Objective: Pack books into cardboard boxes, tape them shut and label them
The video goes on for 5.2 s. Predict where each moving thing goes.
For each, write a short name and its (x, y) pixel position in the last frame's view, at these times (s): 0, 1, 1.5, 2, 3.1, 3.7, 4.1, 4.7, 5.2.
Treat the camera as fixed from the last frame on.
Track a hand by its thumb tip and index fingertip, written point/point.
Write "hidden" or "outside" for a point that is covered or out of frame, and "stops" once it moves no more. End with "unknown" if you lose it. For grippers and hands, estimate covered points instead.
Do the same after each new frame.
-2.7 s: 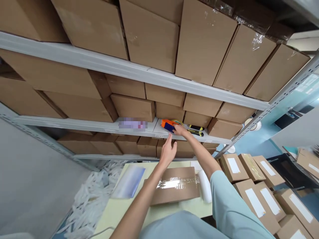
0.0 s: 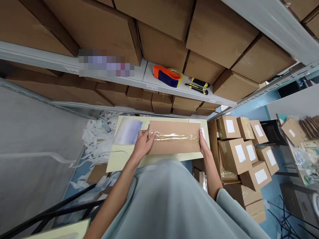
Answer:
brown cardboard box: (174, 137) (168, 135) (167, 128) (165, 123) (170, 128) (170, 135) (165, 137) (165, 135) (167, 136)
right hand: (200, 129)/(191, 131) (189, 127)/(186, 129) (191, 133)/(189, 132) (180, 124)/(176, 122) (189, 109)/(189, 114) (190, 114)/(192, 115) (181, 126)/(185, 122) (170, 142)/(174, 141) (170, 141)/(170, 141)

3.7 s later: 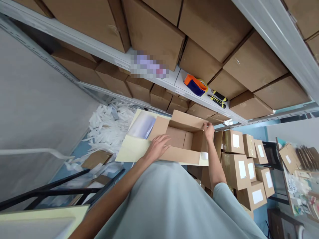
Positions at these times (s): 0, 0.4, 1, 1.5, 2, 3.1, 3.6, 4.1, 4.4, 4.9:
book in translucent sleeve: (142, 125) (142, 125) (141, 125) (143, 123) (159, 111) (200, 146) (200, 143) (203, 134) (201, 135) (189, 139)
left hand: (167, 144)/(170, 140) (148, 124)/(140, 119) (152, 129)/(150, 126) (150, 127)/(149, 126) (147, 115)/(147, 115) (183, 139)/(181, 137) (187, 139)/(185, 136) (187, 132)/(185, 130) (189, 133)/(191, 133) (178, 136)/(181, 136)
right hand: (205, 122)/(206, 124) (200, 133)/(202, 130) (189, 145)/(189, 145) (187, 144)/(186, 144) (189, 138)/(186, 135) (200, 149)/(198, 146) (195, 147)/(195, 143) (202, 138)/(204, 131) (194, 135)/(189, 131) (189, 139)/(186, 138)

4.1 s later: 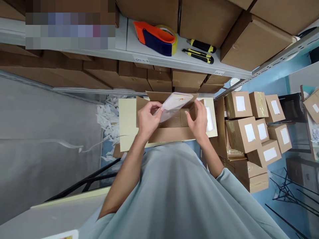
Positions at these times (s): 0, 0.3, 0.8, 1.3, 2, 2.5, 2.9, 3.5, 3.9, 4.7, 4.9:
orange and blue tape dispenser: (156, 39) (156, 39) (156, 39) (156, 39) (156, 39) (156, 39) (156, 39) (156, 39) (156, 39) (148, 33) (151, 33)
brown cardboard box: (170, 118) (170, 118) (170, 118) (170, 118) (172, 118) (171, 112) (171, 114) (167, 116) (156, 119) (149, 128) (149, 128)
book in translucent sleeve: (172, 106) (169, 110) (172, 117) (173, 116) (170, 115) (170, 115) hidden hidden hidden hidden hidden
left hand: (163, 109)/(161, 107) (166, 109)/(170, 109) (167, 115)/(171, 114) (162, 117)/(165, 113) (160, 142)/(162, 125) (160, 121)/(149, 93) (157, 115)/(158, 113) (152, 111)/(152, 111) (143, 115)/(143, 115) (138, 67)/(146, 68) (134, 82)/(141, 82)
right hand: (184, 112)/(187, 102) (176, 110)/(168, 106) (179, 115)/(177, 115) (186, 114)/(182, 112) (190, 140)/(185, 126) (185, 114)/(196, 95) (188, 113)/(189, 114) (185, 111)/(187, 113) (177, 113)/(179, 115) (152, 46)/(150, 35) (155, 49)/(156, 37)

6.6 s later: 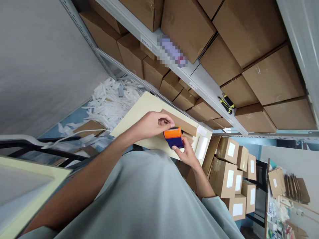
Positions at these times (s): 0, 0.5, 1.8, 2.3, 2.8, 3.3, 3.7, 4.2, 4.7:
orange and blue tape dispenser: (174, 137) (173, 143) (185, 131) (185, 133) (208, 144) (201, 145) (197, 142) (205, 119) (208, 81)
left hand: (176, 125)/(173, 127) (163, 127)/(160, 129) (155, 117)/(152, 119) (160, 121)/(157, 121) (155, 123)/(152, 121) unknown
right hand: (172, 147)/(176, 142) (175, 150)/(179, 147) (186, 135)/(188, 134) (186, 136)/(187, 136) (209, 148)/(209, 149) (201, 147)/(204, 149) (195, 145)/(197, 144) (207, 126)/(209, 123) (210, 90)/(210, 88)

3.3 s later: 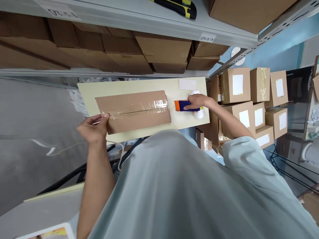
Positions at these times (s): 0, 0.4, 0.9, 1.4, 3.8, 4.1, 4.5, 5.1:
orange and blue tape dispenser: (186, 106) (181, 104) (150, 68) outside outside outside outside (144, 97)
right hand: (185, 110)/(192, 108) (178, 110)/(181, 107) (153, 81)/(161, 71) outside (137, 117)/(151, 102) (54, 0)/outside outside (137, 109)/(139, 100)

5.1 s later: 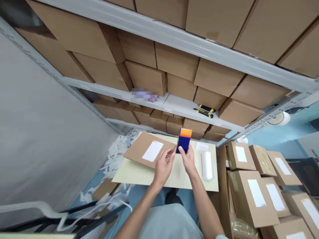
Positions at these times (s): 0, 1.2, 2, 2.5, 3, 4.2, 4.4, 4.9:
orange and blue tape dispenser: (184, 141) outside (180, 194) (196, 179) (192, 170) (177, 178) (171, 181) (189, 180)
left hand: (173, 153)/(174, 149) outside (167, 193)/(169, 192) (156, 187)/(158, 187) (156, 171)/(155, 170) (157, 160)/(146, 155) (162, 152)/(148, 146) (170, 149)/(164, 144)
right hand: (180, 145)/(180, 142) outside (183, 203)/(185, 193) (198, 186)/(198, 176) (192, 177)/(195, 168) (177, 188)/(181, 181) (170, 191)/(174, 184) (186, 189)/(191, 183)

